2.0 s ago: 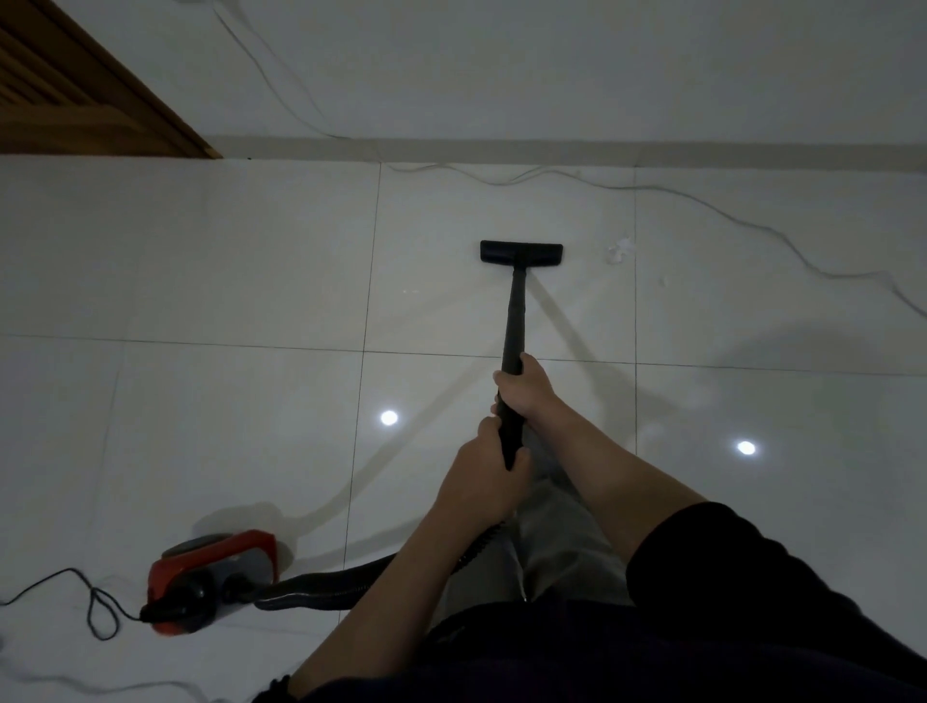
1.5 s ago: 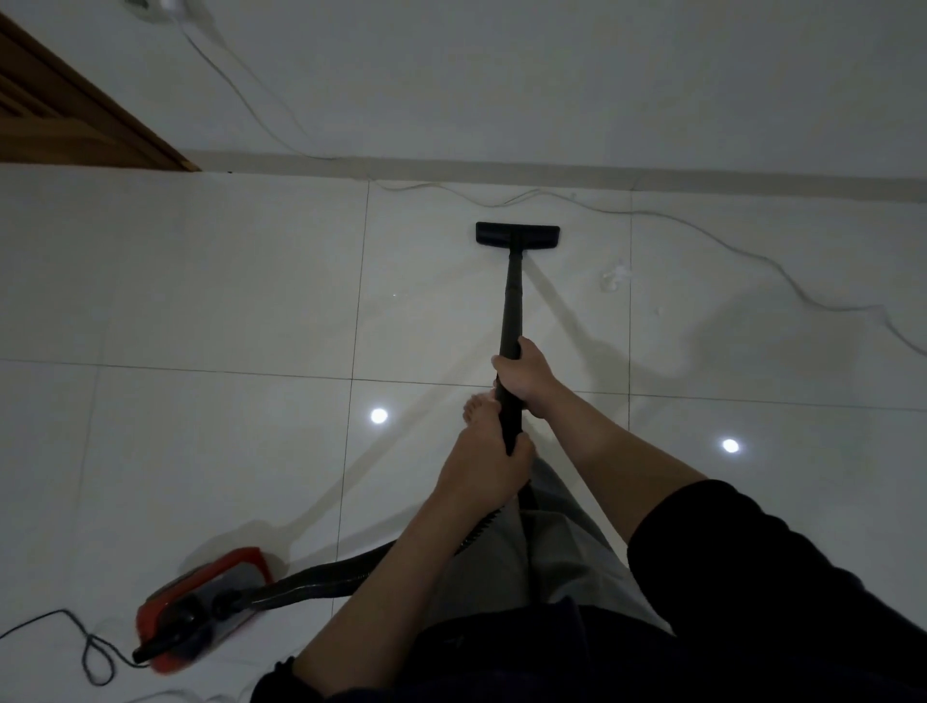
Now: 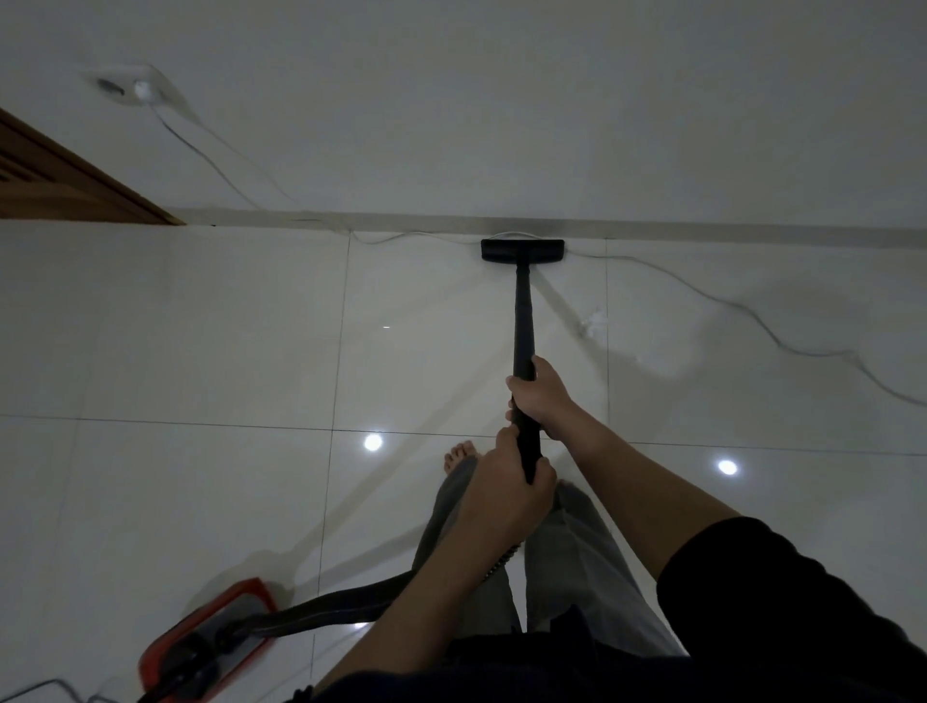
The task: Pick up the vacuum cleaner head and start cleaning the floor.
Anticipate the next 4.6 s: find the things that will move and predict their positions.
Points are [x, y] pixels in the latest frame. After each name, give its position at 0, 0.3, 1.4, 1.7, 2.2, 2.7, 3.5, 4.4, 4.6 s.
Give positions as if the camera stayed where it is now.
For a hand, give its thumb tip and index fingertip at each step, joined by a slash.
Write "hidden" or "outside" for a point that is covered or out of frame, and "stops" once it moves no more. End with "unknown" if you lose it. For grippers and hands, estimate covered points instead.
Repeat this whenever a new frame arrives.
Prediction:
black vacuum wand with hose and floor head: [524, 341] [591, 334] [656, 419] [669, 447] [679, 489] [648, 585] [645, 682] outside outside
left hand: [540, 455]/[528, 436] [626, 436]/[606, 427] [712, 532]/[683, 509] [730, 569]/[698, 540] [742, 631]/[713, 594] outside/[672, 690] outside outside outside
right hand: [509, 382]/[516, 368] [573, 371]/[574, 358] [628, 443]/[624, 427] [638, 466]/[633, 449] [641, 505]/[641, 487] [625, 593]/[621, 576] [620, 687]/[618, 661] outside outside

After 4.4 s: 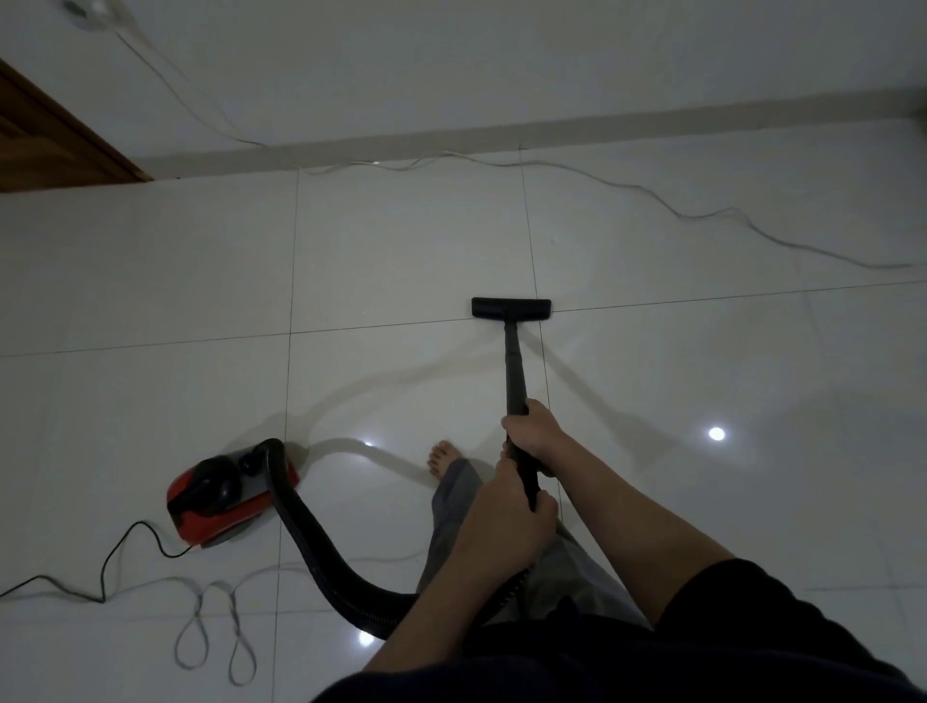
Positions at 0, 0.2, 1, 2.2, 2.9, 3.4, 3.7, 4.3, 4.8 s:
black vacuum wand with hose and floor head: [516, 386] [518, 404] [538, 310] [495, 129] [484, 115] [480, 181] [475, 280] [485, 477] [444, 627]
left hand: [544, 482]/[535, 466] [547, 509]/[538, 489] [562, 379]/[547, 369] [520, 166]/[508, 172] [501, 140]/[492, 148] [497, 223]/[488, 222] [489, 338]/[481, 336] [500, 599]/[492, 575] outside
right hand: [507, 426]/[509, 414] [505, 446]/[507, 433] [532, 344]/[533, 340] [491, 170]/[494, 167] [479, 154]/[485, 153] [476, 224]/[482, 222] [471, 319]/[475, 316] [478, 501]/[481, 486] [440, 632]/[450, 606]

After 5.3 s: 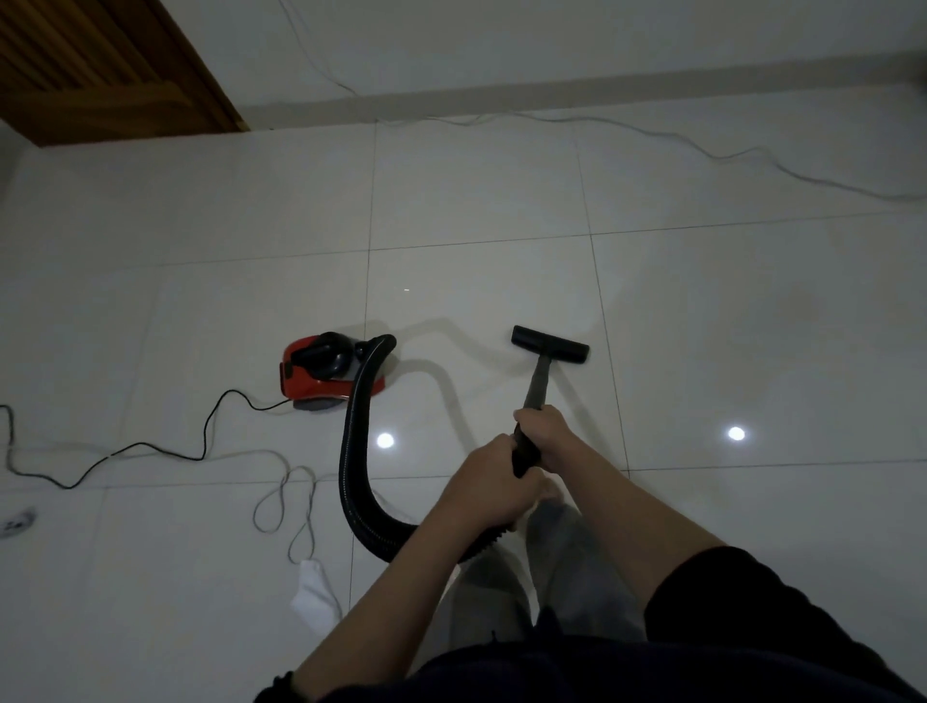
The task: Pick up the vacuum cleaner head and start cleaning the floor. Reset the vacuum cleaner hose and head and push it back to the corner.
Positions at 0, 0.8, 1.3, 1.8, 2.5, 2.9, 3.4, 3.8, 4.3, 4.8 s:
black vacuum wand with hose and floor head: [536, 394] [455, 325] [278, 287] [206, 271] [177, 300] [114, 335] [58, 317] [17, 278] [4, 266] [17, 255]
left hand: [536, 468]/[529, 457] [461, 391]/[450, 371] [251, 352]/[249, 324] [145, 320]/[151, 297] [104, 350]/[118, 327] [31, 389]/[50, 357] outside/[14, 284] outside outside outside
right hand: [515, 421]/[520, 419] [446, 353]/[446, 356] [281, 323]/[297, 320] [204, 314]/[229, 310] [174, 330]/[220, 322] [142, 346]/[148, 351] [79, 300]/[97, 292] [4, 260]/[26, 265] outside/[15, 262] [30, 259]/[27, 247]

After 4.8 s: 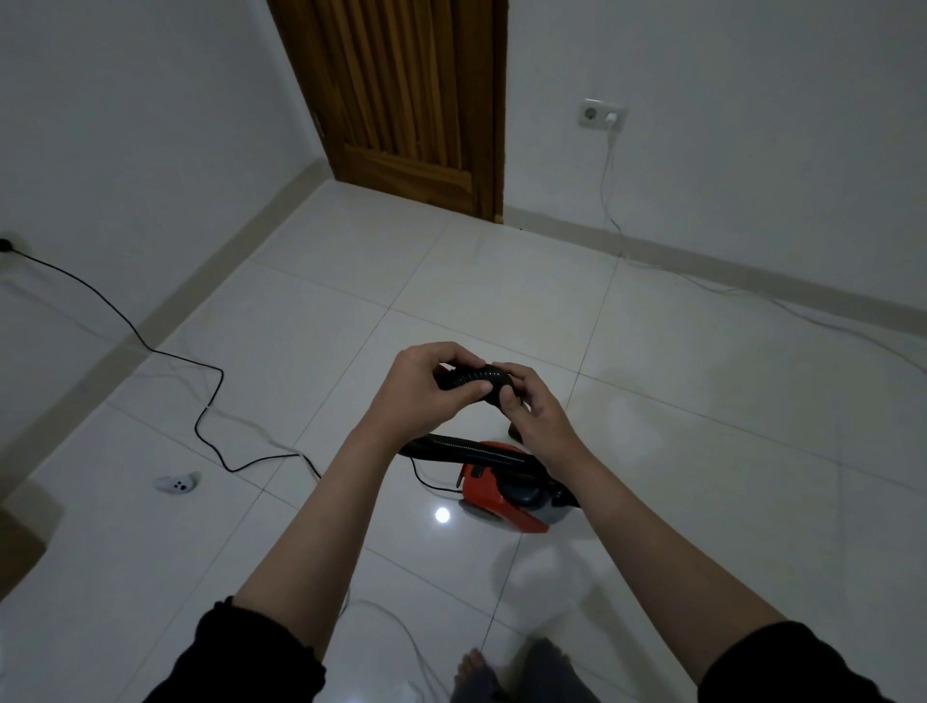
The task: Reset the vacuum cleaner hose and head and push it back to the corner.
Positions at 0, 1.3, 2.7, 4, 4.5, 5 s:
black vacuum wand with hose and floor head: [498, 386] [523, 414] [558, 400] [556, 389] [555, 403] [546, 392]
left hand: [487, 384]/[483, 368] [440, 411]/[402, 403] [473, 379]/[445, 374] [522, 384]/[482, 362] [526, 391]/[492, 370] [519, 382]/[483, 356]
right hand: [495, 387]/[489, 370] [508, 352]/[519, 330] [539, 403]/[570, 368] [525, 427]/[562, 370] [524, 413]/[570, 373] [510, 417]/[560, 371]

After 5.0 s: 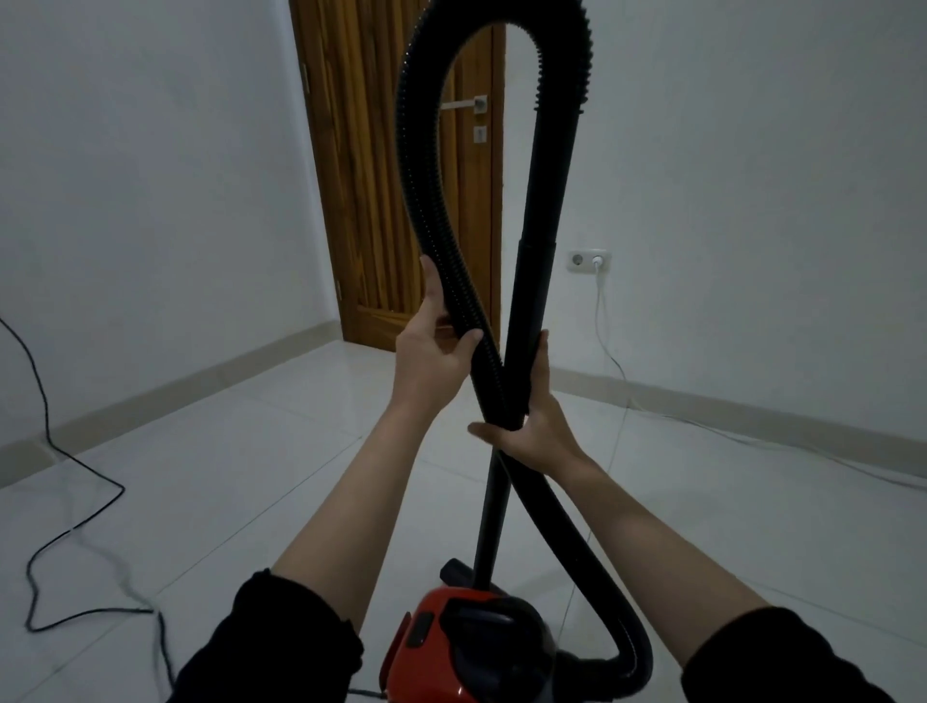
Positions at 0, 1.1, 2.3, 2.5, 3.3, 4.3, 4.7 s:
black vacuum wand with hose and floor head: [521, 355] [480, 371] [493, 388] [494, 394] [516, 390] [534, 376] [460, 243]
red and black vacuum canister: [478, 651] [478, 651] [464, 665] [464, 665] [465, 658] [455, 671] [370, 619]
left hand: [478, 329]/[420, 254] [429, 363]/[378, 305] [455, 615]/[409, 601] [450, 657]/[401, 618] [446, 660]/[408, 610] [468, 620]/[477, 594] [392, 554]/[403, 517]
right hand: [467, 423]/[543, 328] [443, 439]/[497, 354] [463, 431]/[508, 357] [464, 431]/[509, 358] [485, 417]/[531, 350] [498, 401]/[550, 337] [418, 266]/[477, 207]

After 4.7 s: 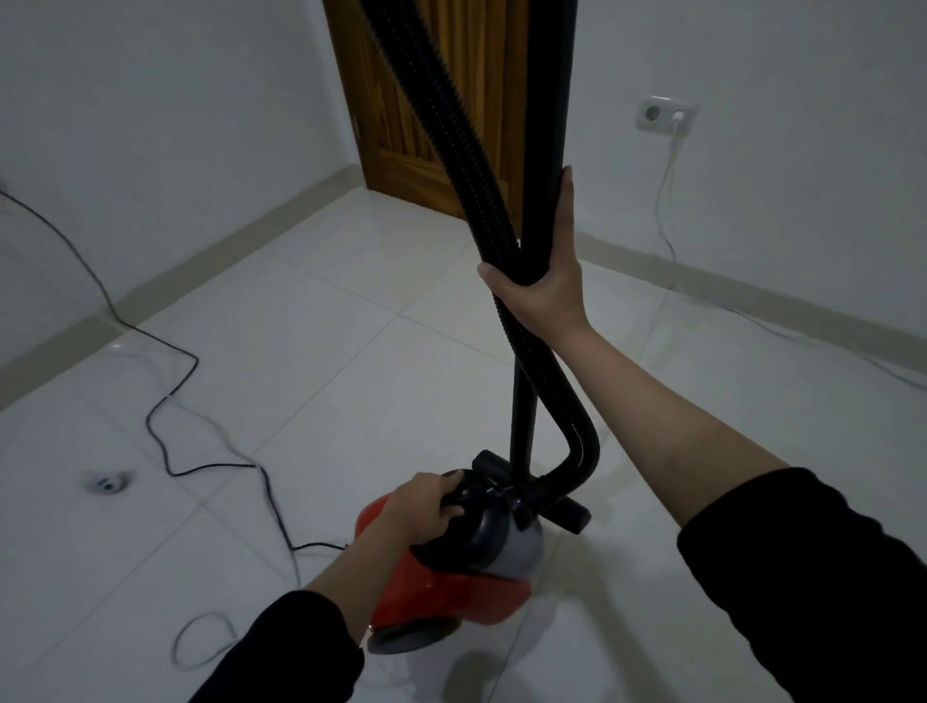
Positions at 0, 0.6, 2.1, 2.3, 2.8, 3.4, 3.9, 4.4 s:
black vacuum wand with hose and floor head: [537, 239] outside outside outside [314, 28] [323, 69] [326, 67] [328, 79]
red and black vacuum canister: [446, 560] [251, 311] [309, 56] [303, 78] [311, 148] [325, 178] [324, 175] [320, 163]
left hand: [457, 505]/[462, 466] [277, 238]/[311, 197] [307, 41]/[310, 35] [305, 61]/[308, 57] [312, 135]/[314, 129] [322, 168]/[324, 160] [322, 165]/[321, 158] [323, 149]/[311, 135]
right hand: [488, 269]/[563, 185] outside outside outside [301, 31]/[316, 10] [309, 71]/[325, 50] [306, 72]/[329, 58] [311, 80]/[333, 72]

